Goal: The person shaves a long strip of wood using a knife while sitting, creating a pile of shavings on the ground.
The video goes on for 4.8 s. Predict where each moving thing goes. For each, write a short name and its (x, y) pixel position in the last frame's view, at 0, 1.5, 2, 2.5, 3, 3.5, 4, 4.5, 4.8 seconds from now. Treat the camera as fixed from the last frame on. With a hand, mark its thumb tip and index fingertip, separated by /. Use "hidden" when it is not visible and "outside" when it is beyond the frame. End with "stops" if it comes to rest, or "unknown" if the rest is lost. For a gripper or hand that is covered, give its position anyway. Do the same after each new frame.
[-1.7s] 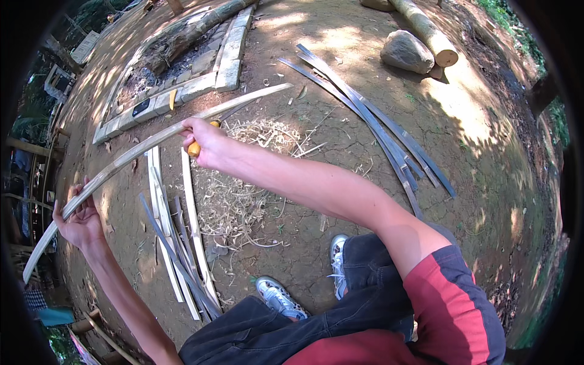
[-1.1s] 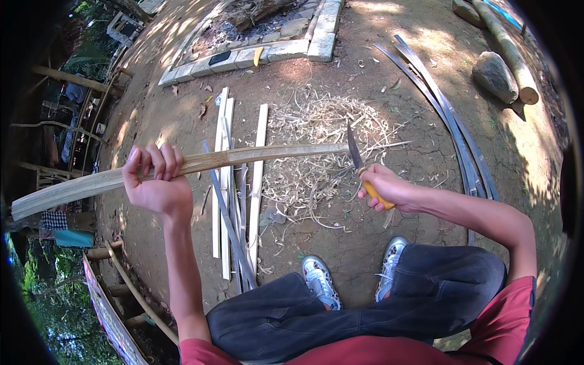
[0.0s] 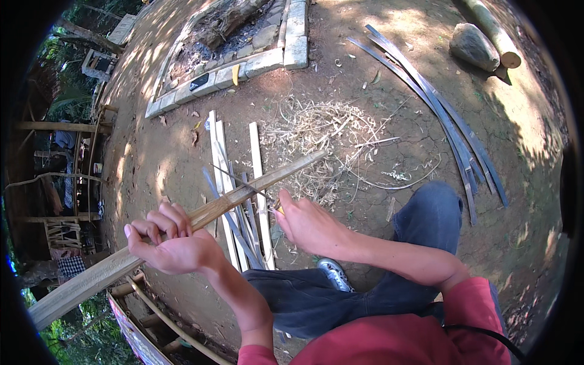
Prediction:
long pale bamboo strip: (199, 217) (209, 214) (216, 213) (222, 210) (151, 253) (142, 211) (139, 204) (142, 226) (134, 223)
yellow-handled knife: (260, 193) (263, 196) (264, 192) (272, 192) (279, 184) (283, 167) (279, 173) (284, 162) (276, 171)
left hand: (124, 230)/(155, 240) (125, 231)/(162, 245) (132, 229)/(170, 249) (133, 229)/(170, 250) (151, 213)/(190, 229) (161, 173)/(184, 196) (164, 167)/(182, 194) (166, 181)/(182, 205) (148, 190)/(165, 211)
right hand: (278, 213)/(287, 203) (292, 221)/(295, 209) (294, 216)/(302, 206) (299, 210)/(308, 199) (303, 205)/(310, 193) (296, 193)/(302, 187) (292, 195)/(299, 182) (301, 183)/(308, 176) (294, 191)/(300, 183)

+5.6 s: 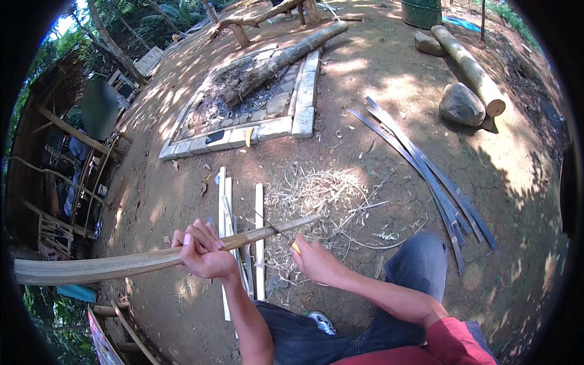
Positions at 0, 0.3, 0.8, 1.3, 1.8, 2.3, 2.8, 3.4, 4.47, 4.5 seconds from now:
long pale bamboo strip: (170, 257) (170, 260) (166, 258) (160, 255) (162, 271) (168, 268) (169, 271) (170, 272) (160, 262) (160, 263)
yellow-handled knife: (285, 238) (284, 235) (275, 241) (281, 233) (269, 246) (274, 238) (279, 239) (281, 239) (276, 252) (275, 255)
left hand: (187, 234)/(195, 252) (191, 237)/(199, 254) (193, 238)/(199, 253) (189, 237)/(194, 251) (180, 250)/(185, 261) (182, 250)/(188, 262) (187, 252)/(191, 263) (185, 252)/(189, 263) (183, 244)/(191, 259) (182, 245)/(190, 260)
right hand: (292, 253)/(300, 248) (295, 250)/(301, 245) (285, 256)/(292, 249) (289, 246)/(294, 238) (280, 260)/(287, 254) (285, 253)/(292, 248) (290, 253)/(295, 248) (293, 254)/(298, 249) (285, 265)/(289, 257) (284, 268)/(288, 260)

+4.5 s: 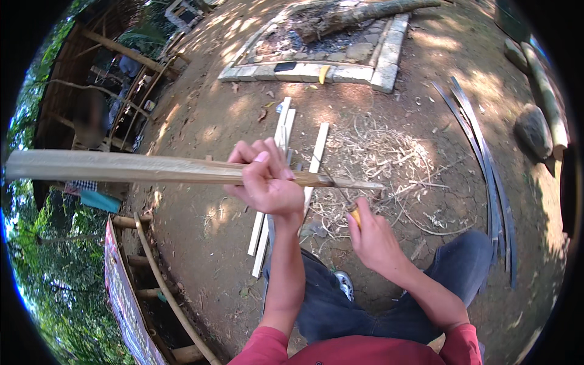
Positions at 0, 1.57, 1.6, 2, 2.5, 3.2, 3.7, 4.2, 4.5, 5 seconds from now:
long pale bamboo strip: (214, 172) (206, 168) (207, 168) (195, 159) (213, 174) (215, 183) (208, 182) (207, 158) (216, 156) (223, 177)
yellow-handled knife: (345, 198) (348, 186) (350, 187) (351, 191) (348, 194) (331, 197) (347, 194) (346, 194) (352, 188) (347, 196)
left hand: (254, 154)/(258, 176) (271, 164)/(266, 177) (272, 167)/(267, 179) (267, 165)/(262, 181) (261, 170)/(258, 180) (248, 171)/(245, 182) (250, 172)/(245, 181) (271, 164)/(264, 176) (279, 164)/(272, 175) (264, 170)/(255, 179)

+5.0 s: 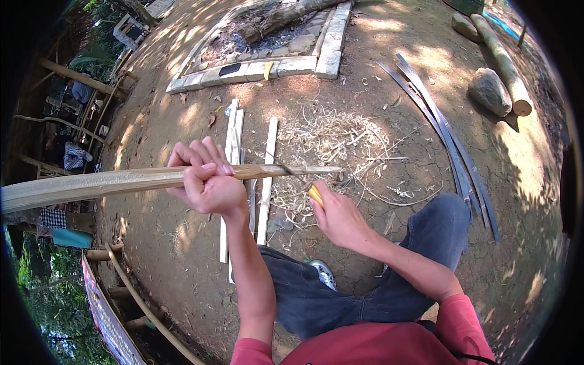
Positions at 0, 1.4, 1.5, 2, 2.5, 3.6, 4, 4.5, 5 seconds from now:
long pale bamboo strip: (169, 177) (173, 166) (171, 167) (168, 163) (165, 149) (170, 156) (168, 157) (173, 154) (169, 156)
yellow-handled knife: (301, 181) (310, 172) (300, 178) (305, 169) (313, 165) (321, 169) (305, 175) (305, 178) (315, 175)
left hand: (206, 163)/(199, 173) (224, 158)/(211, 164) (222, 161)/(210, 167) (209, 152)/(203, 161) (208, 140)/(200, 150) (215, 137)/(207, 148) (213, 150)/(205, 159) (210, 144)/(203, 156) (198, 145)/(194, 154)
right hand: (316, 202)/(320, 191) (317, 200)/(324, 194) (310, 207)/(319, 200) (312, 195)/(319, 186) (320, 187)/(326, 182) (330, 185)/(335, 180) (316, 200)/(320, 187) (316, 200)/(323, 192) (318, 199)/(325, 193)

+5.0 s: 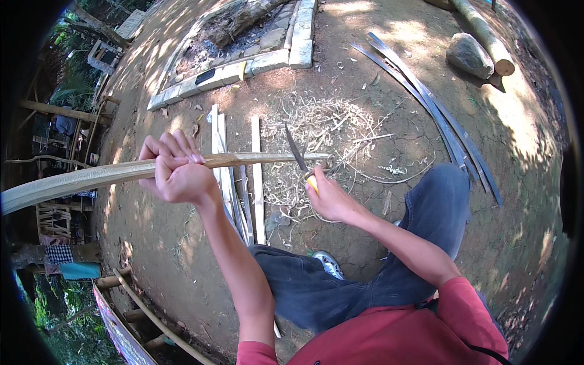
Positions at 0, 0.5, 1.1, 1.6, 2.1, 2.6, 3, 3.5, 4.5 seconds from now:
long pale bamboo strip: (146, 169) (140, 173) (138, 142) (143, 147) (141, 163) (139, 165) (134, 168) (136, 155) (197, 165)
yellow-handled knife: (302, 165) (309, 165) (317, 158) (298, 162) (301, 164) (312, 156) (296, 173) (311, 163) (325, 152)
left hand: (173, 153)/(170, 162) (168, 160)/(163, 167) (189, 136)/(186, 151) (191, 140)/(188, 155) (179, 149)/(178, 157) (179, 150)/(176, 160) (180, 156)/(176, 167) (182, 147)/(177, 153) (159, 173)/(151, 170)
right hand: (309, 189)/(316, 182) (317, 183)/(321, 178) (324, 174)/(328, 166) (311, 181)/(318, 176) (311, 182)/(317, 178) (321, 173)/(327, 169) (303, 192)/(311, 188) (318, 180)/(325, 173) (331, 168)/(338, 167)

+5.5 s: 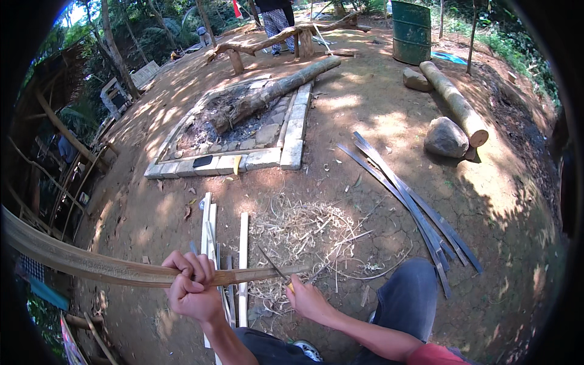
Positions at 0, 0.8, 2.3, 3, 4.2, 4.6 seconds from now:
long pale bamboo strip: (162, 276) (216, 292) (222, 288) (235, 293) (236, 291) (231, 286)
yellow-handled knife: (280, 273) (279, 280) (287, 280) (306, 277) (287, 272) (280, 281)
left hand: (194, 280)/(182, 277) (184, 302)/(172, 301) (181, 296)/(169, 299) (198, 312)/(182, 311) (194, 309)/(177, 308) (184, 298)/(174, 298)
right hand: (287, 288)/(295, 285) (288, 293)/(293, 289) (293, 291)/(298, 290) (307, 289)/(313, 287) (295, 289)/(300, 285) (295, 299)/(296, 284)

